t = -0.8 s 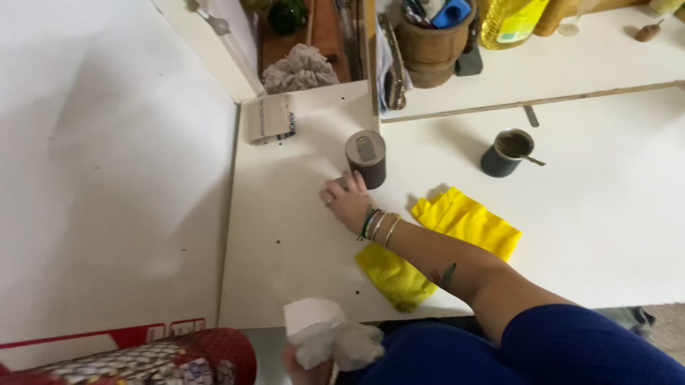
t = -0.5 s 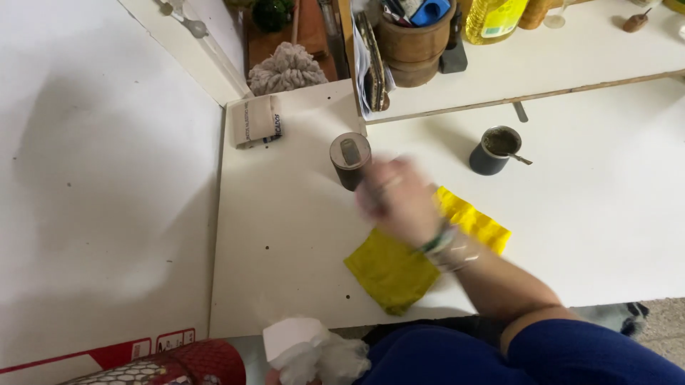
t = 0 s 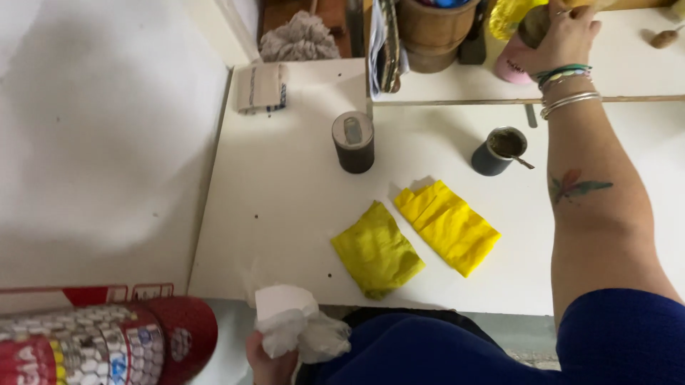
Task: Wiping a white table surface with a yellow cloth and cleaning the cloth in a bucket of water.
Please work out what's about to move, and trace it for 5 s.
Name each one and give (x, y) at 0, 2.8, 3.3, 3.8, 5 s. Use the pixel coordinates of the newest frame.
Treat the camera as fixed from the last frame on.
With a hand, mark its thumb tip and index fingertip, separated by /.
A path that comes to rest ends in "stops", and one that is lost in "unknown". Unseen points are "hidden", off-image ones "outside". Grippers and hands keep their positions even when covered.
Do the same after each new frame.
dull olive-yellow cloth: (376, 250) (376, 250) (376, 250) (376, 250) outside
crumpled white paper and plastic: (298, 323) hidden (319, 288) (327, 303) (355, 369)
pink Stanley flask: (522, 51) (572, 37) stops
dark mate cup with metal straw: (499, 152) outside hidden hidden hidden
right hand: (522, 53)/(549, 13) outside unknown

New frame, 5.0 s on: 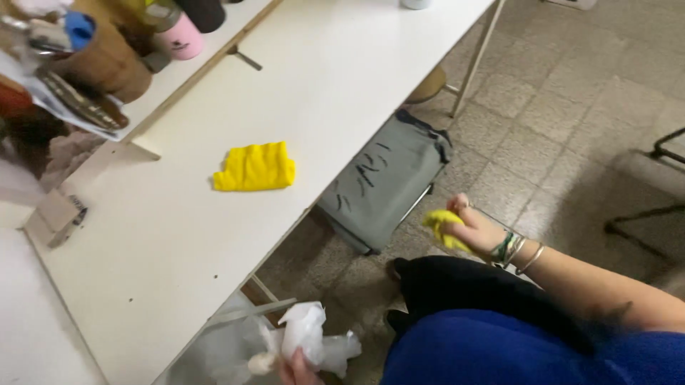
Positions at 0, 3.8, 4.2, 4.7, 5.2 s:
bright yellow cloth: (255, 168) (255, 168) (238, 133) (144, 174) (219, 144)
left hand: (302, 340)/(294, 341) (473, 330)/(470, 339) (380, 330)/(379, 331) (300, 321)/(299, 318) (258, 316)/(261, 312)
right hand: (450, 222)/(447, 209) (362, 135)/(332, 110) (259, 164)/(238, 144) (172, 196)/(156, 186) (249, 143)/(250, 149)

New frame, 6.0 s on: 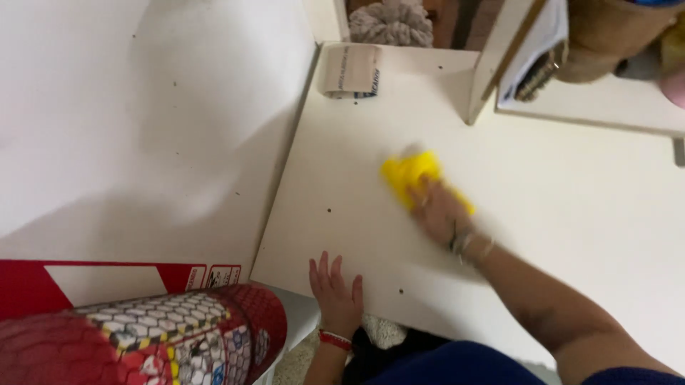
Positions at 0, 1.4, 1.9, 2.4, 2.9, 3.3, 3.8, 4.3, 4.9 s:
bright yellow cloth: (415, 176) (329, 102) (292, 118) (298, 84) (287, 120) (297, 95) (292, 144) (307, 169) (310, 156)
folded brown paper bag: (351, 72) hidden (380, 276) (379, 273) (366, 251) (366, 252) (371, 259) (359, 263) (360, 265)
right hand: (411, 211)/(409, 187) (345, 118)/(346, 118) (301, 135)/(289, 125) (303, 101)/(298, 81) (298, 137)/(296, 131) (307, 117)/(308, 115) (317, 154)/(316, 155) (328, 170)/(323, 173) (331, 165)/(324, 162)

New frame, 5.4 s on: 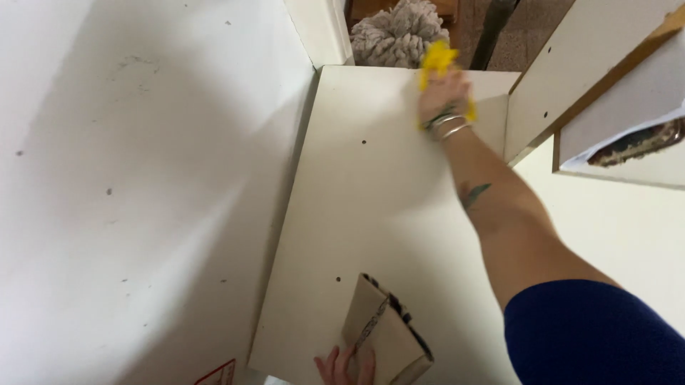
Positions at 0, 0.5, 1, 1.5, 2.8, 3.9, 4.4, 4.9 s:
bright yellow cloth: (440, 64) (369, 161) (399, 263) (485, 162) (411, 252) (261, 341) (260, 264) (254, 320)
folded brown paper bag: (385, 334) (385, 336) outside outside outside outside outside outside
left hand: (369, 357)/(367, 354) (379, 372)/(373, 352) outside outside outside outside outside outside
right hand: (432, 96)/(441, 69) (379, 178)/(382, 172) (428, 280)/(421, 276) (466, 188)/(474, 166) (415, 263)/(412, 244) (280, 331)/(272, 336) (277, 261)/(269, 260) (267, 311)/(263, 308)

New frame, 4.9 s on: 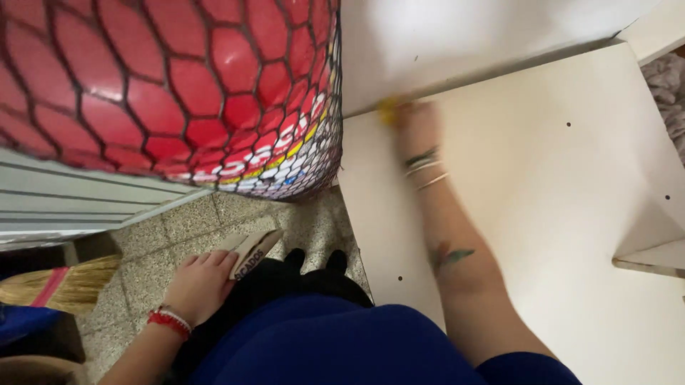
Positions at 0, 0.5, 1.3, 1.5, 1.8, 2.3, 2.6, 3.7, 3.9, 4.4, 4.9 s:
bright yellow cloth: (390, 110) (391, 141) (393, 194) (378, 146) (389, 267) (377, 235) (535, 145) (541, 92) (419, 113) (531, 253) (393, 292)
folded brown paper bag: (255, 255) (249, 250) (239, 252) (245, 259) (255, 256) (269, 248) (269, 246) (329, 245) (336, 244) (413, 217) (445, 198)
left hand: (234, 279)/(238, 251) (229, 281)/(230, 255) (222, 284)/(221, 260) (226, 289)/(226, 265) (234, 284)/(235, 258) (246, 273)/(246, 248) (248, 274)/(249, 247) (295, 278)/(311, 241) (304, 270)/(317, 239) (376, 245)/(405, 233) (421, 220)/(453, 215)
right hand: (405, 116)/(402, 113) (346, 131)/(346, 125) (413, 194)/(400, 182) (392, 154)/(381, 144) (407, 255)/(392, 245) (400, 227)/(390, 219) (543, 154)/(548, 157) (538, 100)/(537, 102) (429, 123)/(433, 126) (526, 263)/(532, 258) (407, 304)/(402, 292)

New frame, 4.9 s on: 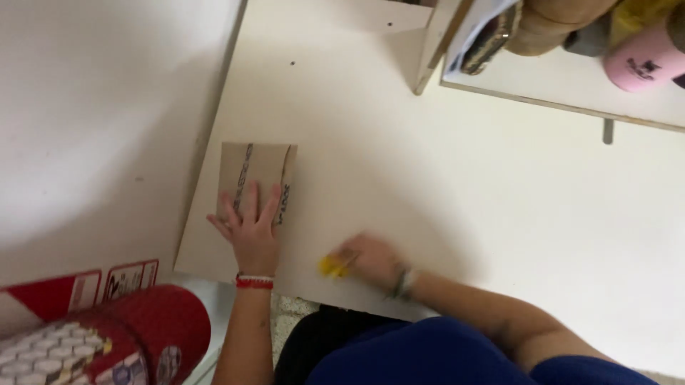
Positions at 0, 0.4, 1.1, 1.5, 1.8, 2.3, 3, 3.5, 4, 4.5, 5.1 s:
bright yellow cloth: (334, 265) (518, 108) (335, 264) (393, 90) (321, 172) (542, 197) (601, 274) (334, 271) (684, 289) (459, 196) (595, 147)
folded brown paper bag: (258, 185) (268, 190) (252, 206) (259, 229) (264, 258) (286, 320) (280, 337) (302, 284) (326, 209) (317, 194) (296, 190)
left hand: (273, 214)/(276, 186) (274, 227)/(279, 195) (256, 250)/(260, 211) (256, 268)/(264, 232) (260, 301)/(269, 266) (269, 356)/(287, 329) (264, 376)/(281, 355) (294, 327)/(313, 303) (329, 249)/(346, 228) (317, 236)/(332, 207) (299, 232)/(313, 202)
right hand: (349, 258)/(340, 255) (521, 110)/(525, 104) (353, 256)/(340, 257) (393, 100)/(397, 82) (338, 180)/(326, 174) (551, 205)/(541, 200) (595, 280)/(597, 275) (350, 277)/(343, 252) (668, 297)/(677, 291) (470, 214)/(471, 208) (586, 155)/(602, 148)

